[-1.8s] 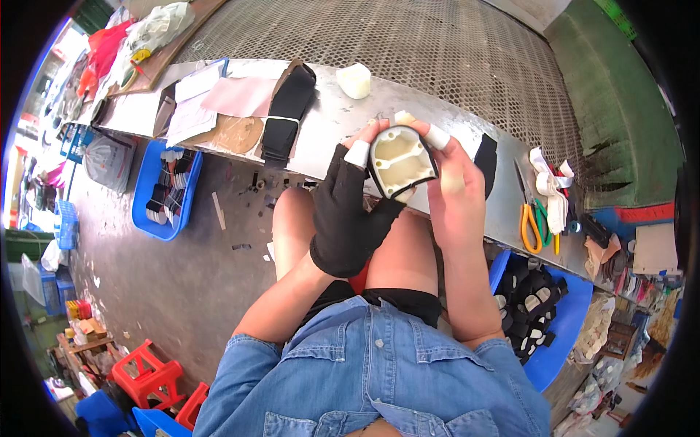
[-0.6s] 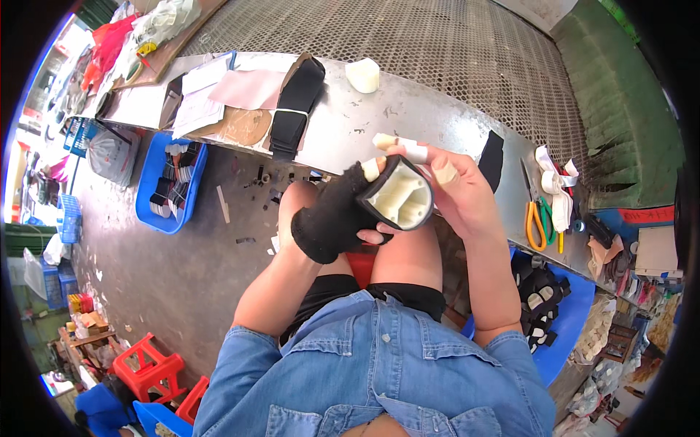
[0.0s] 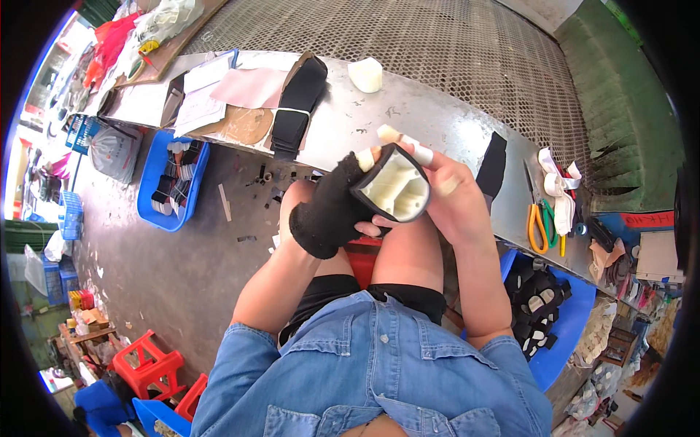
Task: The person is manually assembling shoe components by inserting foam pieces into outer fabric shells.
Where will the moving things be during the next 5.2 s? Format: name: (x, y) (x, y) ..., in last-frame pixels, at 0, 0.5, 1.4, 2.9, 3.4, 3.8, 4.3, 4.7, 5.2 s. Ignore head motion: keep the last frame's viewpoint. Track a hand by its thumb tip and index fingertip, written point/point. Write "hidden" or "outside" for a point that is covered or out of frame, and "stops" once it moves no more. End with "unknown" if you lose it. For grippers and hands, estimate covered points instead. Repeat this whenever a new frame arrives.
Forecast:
black fabric-covered shoe heel: (394, 186) (391, 180) (382, 173) (411, 156) (409, 164) (413, 150) (406, 176) (405, 207) (414, 194)
left hand: (371, 152)/(401, 158) (364, 144)/(399, 151) (330, 143)/(389, 146) (391, 175)/(387, 122) (389, 166)/(391, 126) (413, 188)/(390, 128) (387, 206)/(385, 133) (384, 243)/(408, 177) (275, 338)/(274, 340)
right hand: (415, 172)/(395, 153) (406, 180)/(400, 147) (404, 181)/(392, 144) (422, 177)/(426, 136) (426, 169)/(425, 136) (436, 159)/(421, 143) (449, 167)/(433, 140) (408, 189)/(395, 190) (431, 179)/(422, 186)

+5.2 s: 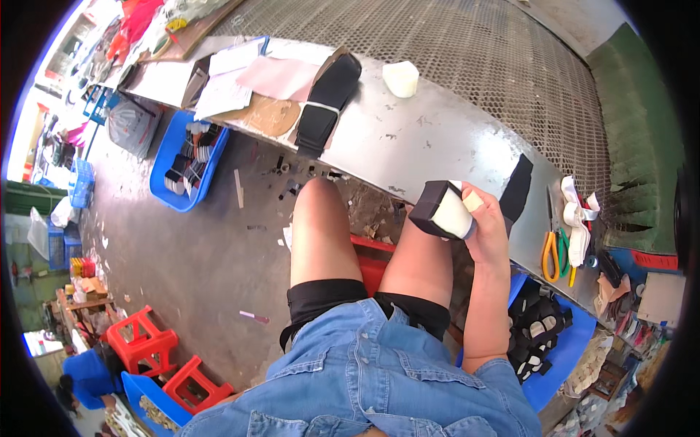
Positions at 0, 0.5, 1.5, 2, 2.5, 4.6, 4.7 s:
black fabric-covered shoe heel: (443, 210) (435, 213) (442, 215) (443, 199) (446, 196) hidden hidden
black fabric strip: (516, 190) (516, 190) (516, 190) (516, 190) (516, 190) (358, 160) (337, 157)
left hand: (273, 330)/(272, 332) (281, 324)/(271, 318) (424, 242)/(436, 177) (436, 234)/(423, 174) (450, 234)/(428, 158) (362, 148)/(389, 145) (344, 142)/(374, 141)
right hand: (463, 197)/(452, 202) (456, 200)/(441, 198) (472, 196)/(445, 173) (477, 186)/(448, 161) (480, 192)/(465, 152) (458, 145)/(458, 138) (450, 130)/(453, 122)

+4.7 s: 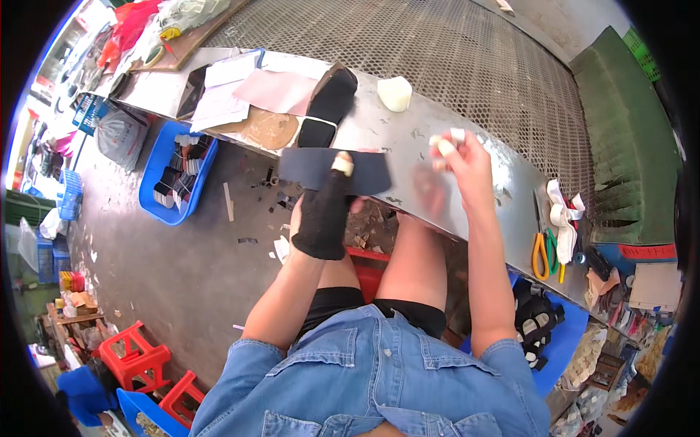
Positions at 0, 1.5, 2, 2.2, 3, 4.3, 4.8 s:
white plastic heel block: (394, 93) (448, 279) (477, 247) (470, 247) (481, 226) (488, 217) (450, 211)
black fabric strip: (335, 172) (413, 185) (420, 191) (426, 200) (443, 186) (463, 196) (472, 186)
left hand: (344, 158)/(369, 156) (420, 172)/(440, 180) (426, 182)/(442, 175) (432, 189)/(460, 188) (429, 183)/(440, 173) (465, 253)/(476, 223) (441, 239)/(445, 179)
right hand: (439, 143)/(442, 135) (447, 295)/(451, 253) (470, 272)/(500, 224) (463, 268)/(498, 237) (467, 248)/(506, 230) (464, 226)/(497, 201) (519, 239)/(531, 171)

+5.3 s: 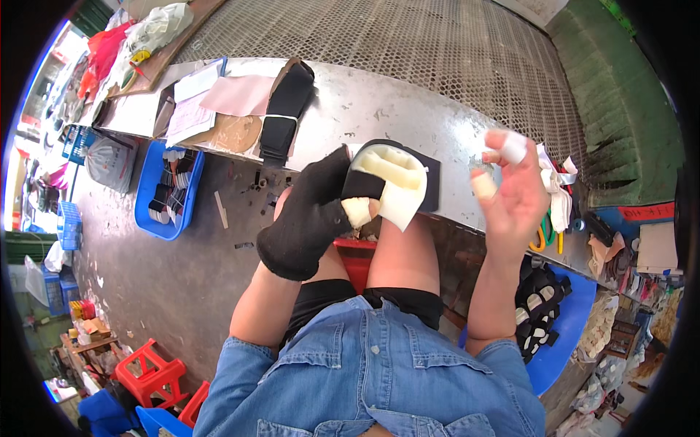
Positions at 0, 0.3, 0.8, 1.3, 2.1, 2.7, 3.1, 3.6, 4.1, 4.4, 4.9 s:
white plastic heel block: (389, 184) (389, 201) (353, 160) (385, 169) (401, 162) (402, 170) (396, 172) (396, 169) (398, 160) (407, 173) (410, 171)
black fabric strip: (407, 154) (419, 208) (386, 153) (357, 181) (387, 148) (421, 153) (409, 161) (403, 167) (377, 166) (380, 180) (380, 179)
left hand: (371, 213)/(379, 162) (364, 217)/(380, 171) (332, 172)/(353, 139) (384, 213)/(351, 132) (404, 189)/(368, 108) (391, 202)/(407, 135) (400, 207)/(403, 143) (391, 199)/(395, 156) (393, 189)/(373, 124) (407, 202)/(395, 127) (409, 200)/(390, 130)
right hand: (460, 179)/(465, 148) (444, 181)/(446, 168) (443, 183)/(425, 174) (436, 187)/(435, 173) (450, 183)/(454, 157) (430, 191)/(436, 175) (418, 195)/(436, 179) (410, 192)/(421, 184) (409, 189)/(421, 143) (419, 186)/(425, 142) (397, 194)/(417, 134)

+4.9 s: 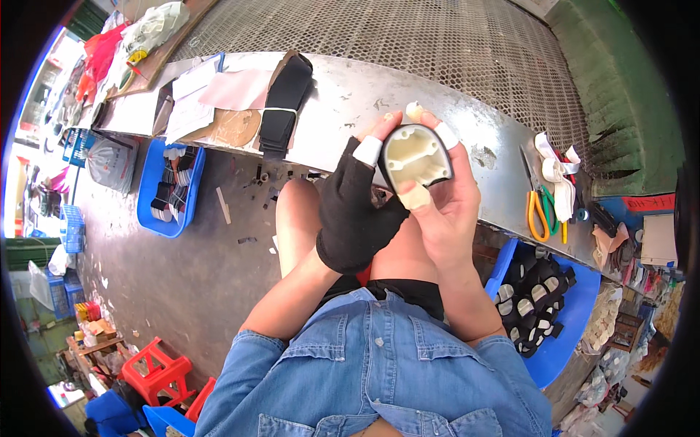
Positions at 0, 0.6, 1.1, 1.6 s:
left hand: (414, 189)/(395, 117) (412, 189)/(380, 123) (412, 190)/(379, 125) (410, 173)/(377, 112)
right hand: (402, 182)/(422, 121) (421, 166)/(423, 123) (443, 147)/(419, 122) (383, 182)/(428, 119)

